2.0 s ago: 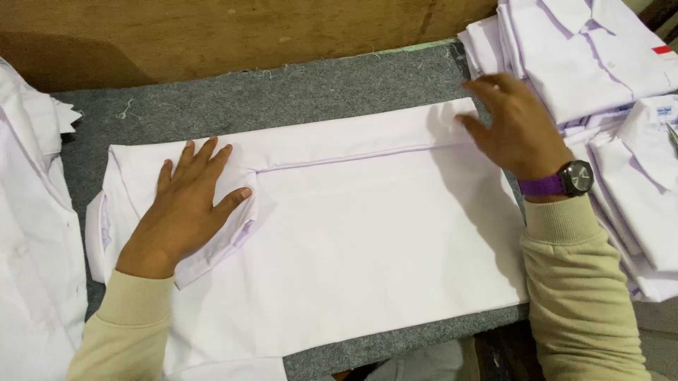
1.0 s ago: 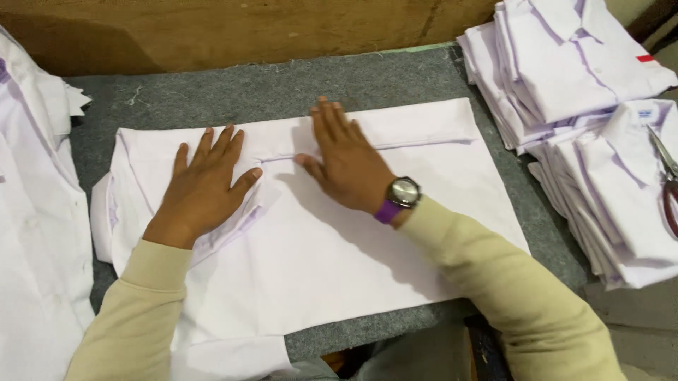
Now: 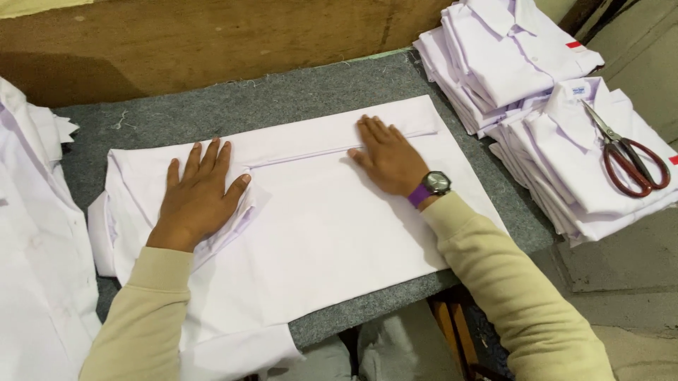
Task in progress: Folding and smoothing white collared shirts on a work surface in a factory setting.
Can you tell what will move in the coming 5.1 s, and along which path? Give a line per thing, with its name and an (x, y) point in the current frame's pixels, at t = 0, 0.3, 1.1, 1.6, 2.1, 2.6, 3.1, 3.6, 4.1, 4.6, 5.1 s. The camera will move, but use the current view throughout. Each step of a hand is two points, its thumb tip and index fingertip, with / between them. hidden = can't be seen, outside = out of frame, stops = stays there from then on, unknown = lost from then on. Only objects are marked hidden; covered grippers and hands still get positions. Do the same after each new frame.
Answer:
left hand: (247, 174)/(227, 147) (244, 176)/(225, 149) (241, 174)/(224, 143) (246, 175)/(226, 147) (183, 156)/(142, 146) (248, 121)/(221, 115) (161, 134)/(123, 133) (173, 133)/(150, 109) (278, 185)/(253, 146) (278, 182)/(251, 147) (127, 163)/(122, 162)
right hand: (350, 153)/(359, 124) (375, 114)/(396, 87) (332, 94)/(366, 51) (370, 115)/(381, 97) (385, 108)/(404, 93) (265, 131)/(275, 106) (371, 101)/(391, 83) (394, 88)/(408, 74) (376, 143)/(365, 134) (425, 120)/(426, 109) (458, 109)/(456, 90)

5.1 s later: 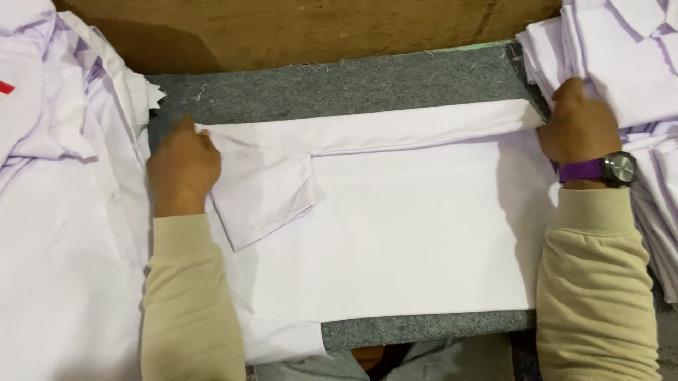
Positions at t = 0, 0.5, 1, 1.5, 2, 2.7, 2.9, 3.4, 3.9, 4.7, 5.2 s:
left hand: (200, 138)/(195, 136) (189, 121)/(188, 132) (170, 121)/(166, 114) (161, 117)/(158, 108) (185, 123)/(187, 119) (294, 137)/(279, 110) (291, 132)/(271, 118) (235, 116)/(209, 113) (188, 104)/(174, 110) (155, 124)/(151, 118) (147, 124)/(145, 117)
right hand: (560, 124)/(564, 100) (506, 103)/(521, 101) (565, 71)/(572, 70) (592, 62)/(595, 70) (548, 66)/(549, 68) (293, 134)/(302, 103) (340, 128)/(349, 103) (456, 100)/(479, 82) (526, 86)/(535, 96) (561, 93)/(561, 81) (566, 89)/(568, 78)

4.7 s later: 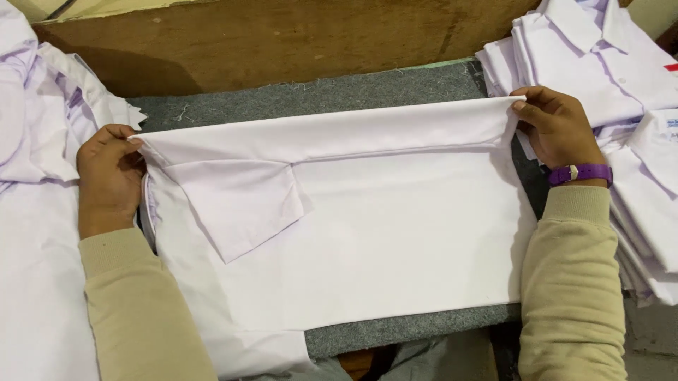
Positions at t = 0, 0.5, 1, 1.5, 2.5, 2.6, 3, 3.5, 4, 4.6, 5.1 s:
left hand: (137, 146)/(132, 141) (129, 146)/(126, 140) (262, 139)/(251, 114) (276, 147)/(254, 132) (205, 198)/(230, 184) (202, 203)/(223, 186) (191, 238)/(223, 197) (199, 191)/(203, 195) (204, 179)/(201, 202) (201, 195)/(202, 217) (199, 193)/(202, 204)
right hand: (515, 105)/(514, 94) (518, 102)/(520, 92) (372, 110)/(380, 84) (388, 124)/(410, 102) (296, 211)/(290, 210) (297, 214)/(294, 214) (300, 208)/(289, 198) (294, 176)/(291, 170) (290, 172)/(290, 166) (292, 177)/(290, 169) (249, 174)/(246, 163)

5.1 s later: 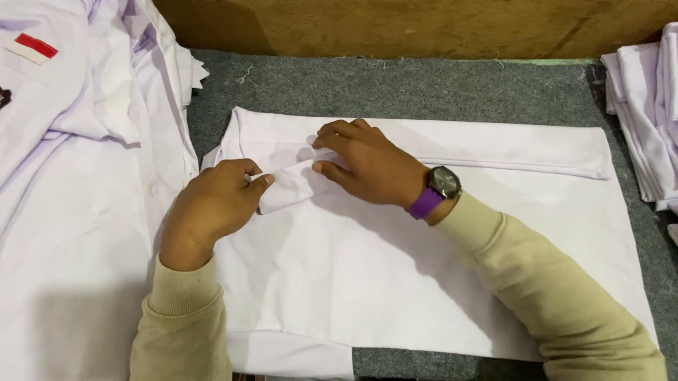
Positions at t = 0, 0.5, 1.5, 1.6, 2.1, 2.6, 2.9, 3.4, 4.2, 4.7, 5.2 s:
left hand: (263, 178)/(262, 188) (255, 176)/(257, 182) (296, 155)/(284, 130) (302, 154)/(284, 131) (299, 151)/(277, 115) (312, 162)/(296, 132) (312, 162)/(296, 133) (313, 162)/(296, 134) (285, 140)/(281, 108) (286, 175)/(286, 158) (291, 217)/(290, 216)
right hand: (319, 165)/(315, 150) (327, 162)/(322, 155) (290, 220)/(295, 174) (301, 216)/(299, 171) (335, 163)/(326, 139) (382, 171)/(369, 154) (367, 164)/(364, 136) (408, 178)/(418, 139) (540, 139)/(537, 116) (317, 185)/(308, 159) (354, 201)/(349, 189)

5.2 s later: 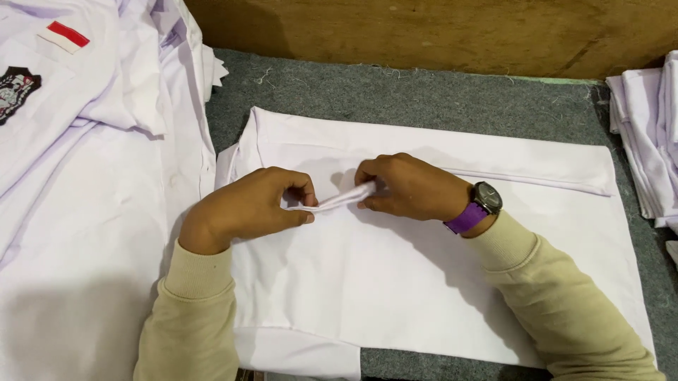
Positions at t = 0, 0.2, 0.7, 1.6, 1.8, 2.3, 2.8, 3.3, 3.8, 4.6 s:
left hand: (308, 217)/(307, 216) (308, 215)/(307, 212) (291, 184)/(289, 187) (322, 162)/(314, 132) (326, 166)/(304, 131) (291, 131)/(264, 118) (257, 118)/(255, 77) (322, 160)/(302, 130) (322, 156)/(295, 127) (324, 158)/(305, 131)
right hand: (369, 205)/(364, 193) (378, 201)/(368, 195) (368, 170)/(362, 168) (324, 223)/(328, 174) (336, 197)/(337, 155) (338, 205)/(340, 163) (337, 198)/(330, 163) (330, 220)/(328, 175) (344, 197)/(343, 158) (359, 178)/(345, 154)

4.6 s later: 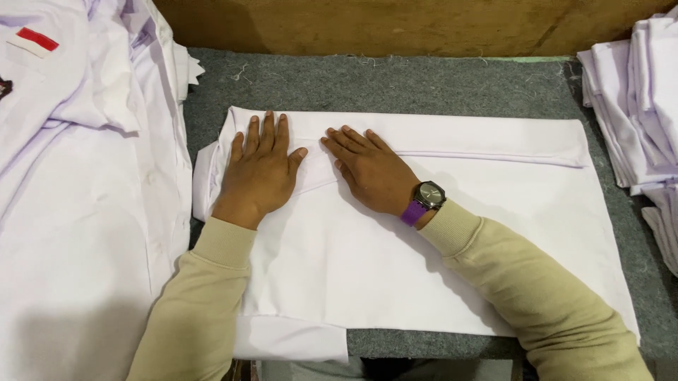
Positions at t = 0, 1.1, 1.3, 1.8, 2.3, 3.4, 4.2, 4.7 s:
white short-sleeved collared shirt: (397, 218) (406, 222) (406, 220) (410, 222) (410, 222) (382, 208) (382, 208) (375, 204)
left hand: (301, 146)/(282, 121) (359, 174)/(354, 164) (361, 165)/(353, 162) (351, 156)/(354, 163) (327, 132)/(351, 113) (234, 343)/(233, 357) (231, 344)/(229, 367) (225, 335)/(219, 363)
right hand: (337, 164)/(323, 141) (590, 331)/(605, 286) (592, 329)/(610, 286) (594, 327)/(615, 286) (596, 327)/(615, 285) (401, 285)/(407, 229) (459, 308)/(459, 250) (493, 315)/(498, 260)

